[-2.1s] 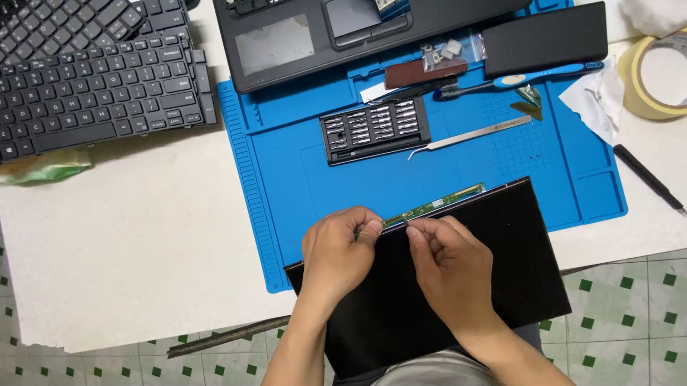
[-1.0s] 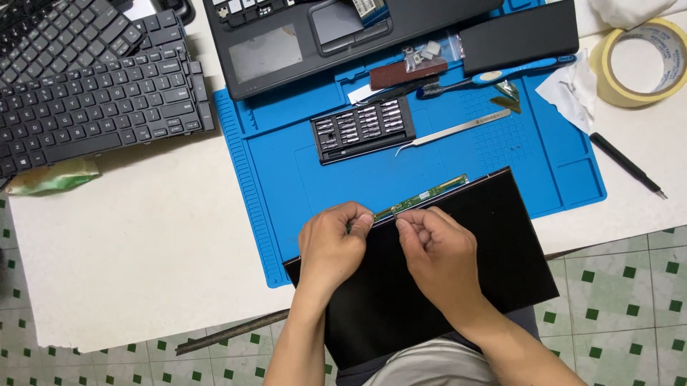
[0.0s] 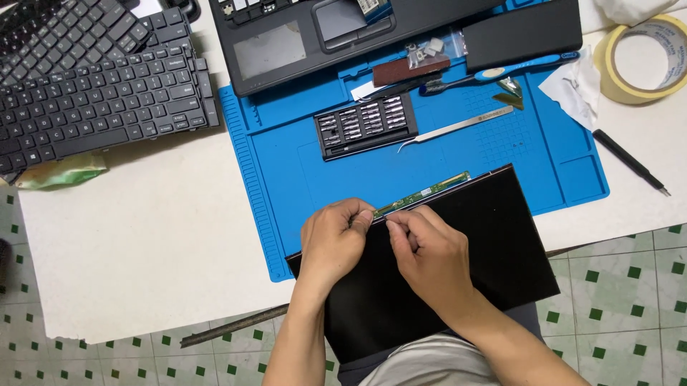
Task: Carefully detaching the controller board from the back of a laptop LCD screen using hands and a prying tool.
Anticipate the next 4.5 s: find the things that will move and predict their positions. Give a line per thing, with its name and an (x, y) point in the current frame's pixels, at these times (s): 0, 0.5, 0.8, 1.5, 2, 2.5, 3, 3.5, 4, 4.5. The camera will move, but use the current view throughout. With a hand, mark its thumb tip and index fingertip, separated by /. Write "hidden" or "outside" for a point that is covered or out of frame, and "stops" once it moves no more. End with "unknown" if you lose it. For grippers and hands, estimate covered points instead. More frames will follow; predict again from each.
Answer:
black laptop LCD panel with green controller board: (423, 265) (424, 268) (420, 267) (408, 268) (410, 267) (414, 268) (418, 252) stops
left hand: (366, 210)/(377, 226) (339, 208)/(358, 191) (296, 241)/(304, 224) (307, 239)/(315, 231) (308, 239)/(314, 233) (309, 239)/(315, 233) (319, 199)/(325, 190) (319, 197)/(325, 189) (325, 199)/(332, 196) (325, 199)/(332, 197)
right hand: (393, 221)/(388, 222) (401, 217)/(396, 214) (391, 224)/(386, 216) (348, 229)/(347, 232) (346, 228)/(347, 231) (344, 224)/(349, 227) (360, 192)/(358, 192) (369, 187)/(372, 194) (368, 190)/(364, 189) (366, 187)/(358, 187)

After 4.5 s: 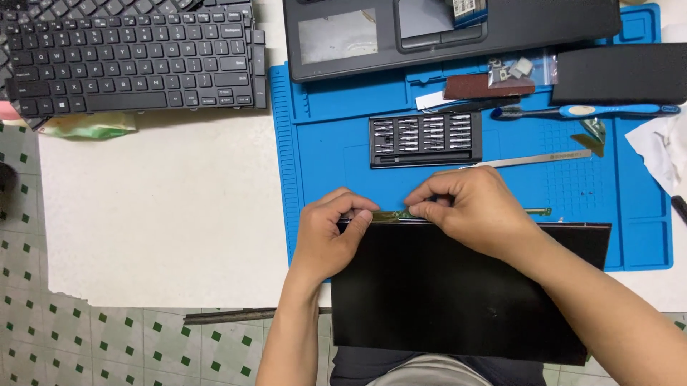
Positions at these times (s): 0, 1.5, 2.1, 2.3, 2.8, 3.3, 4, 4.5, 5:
left hand: (369, 211)/(378, 212) (369, 210)/(378, 211) (369, 211)/(378, 212) (369, 211)/(378, 212) (369, 209)/(379, 212) (369, 209)/(379, 212) (368, 208)/(379, 212) (368, 209)/(378, 212) (361, 214)/(368, 194)

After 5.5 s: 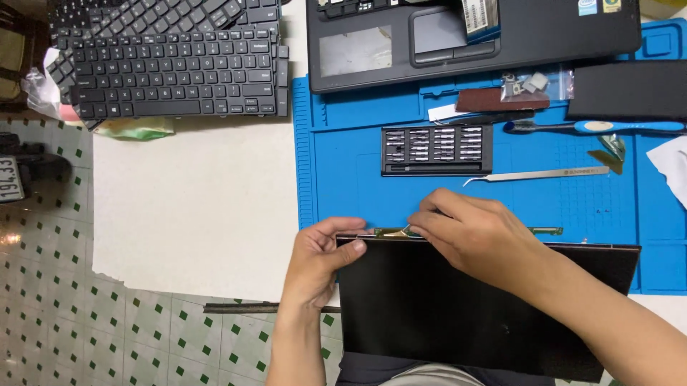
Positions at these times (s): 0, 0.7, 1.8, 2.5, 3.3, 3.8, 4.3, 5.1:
black laptop LCD panel with green controller board: (481, 302) (492, 306) (497, 307) (487, 309) stops
left hand: (364, 244)/(362, 223) (374, 232)/(380, 237) (378, 232)/(382, 235) stops
right hand: (418, 226)/(418, 230) (425, 229)/(430, 237) (433, 238)/(435, 242) (430, 236)/(430, 240) (430, 238)/(435, 244) (427, 237)/(431, 241) stops

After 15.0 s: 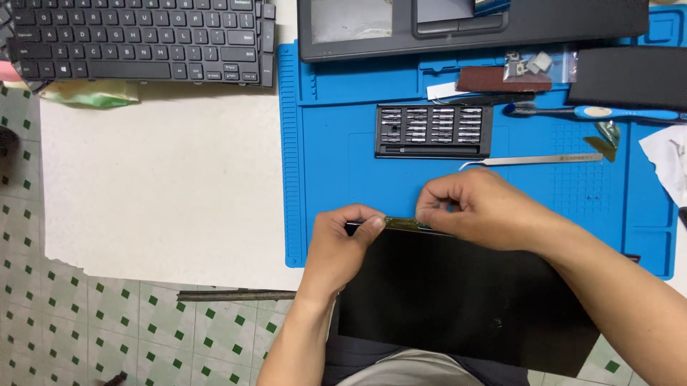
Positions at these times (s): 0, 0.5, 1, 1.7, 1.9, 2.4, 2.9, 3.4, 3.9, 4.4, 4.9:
right hand: (423, 215)/(430, 228) (426, 215)/(433, 229) (421, 217)/(431, 233) (421, 213)/(427, 228) (421, 216)/(428, 229) (424, 218)/(429, 232) (425, 214)/(431, 231) (424, 217)/(428, 232) (424, 217)/(429, 232) (420, 220)/(419, 219) (427, 225)/(430, 225)

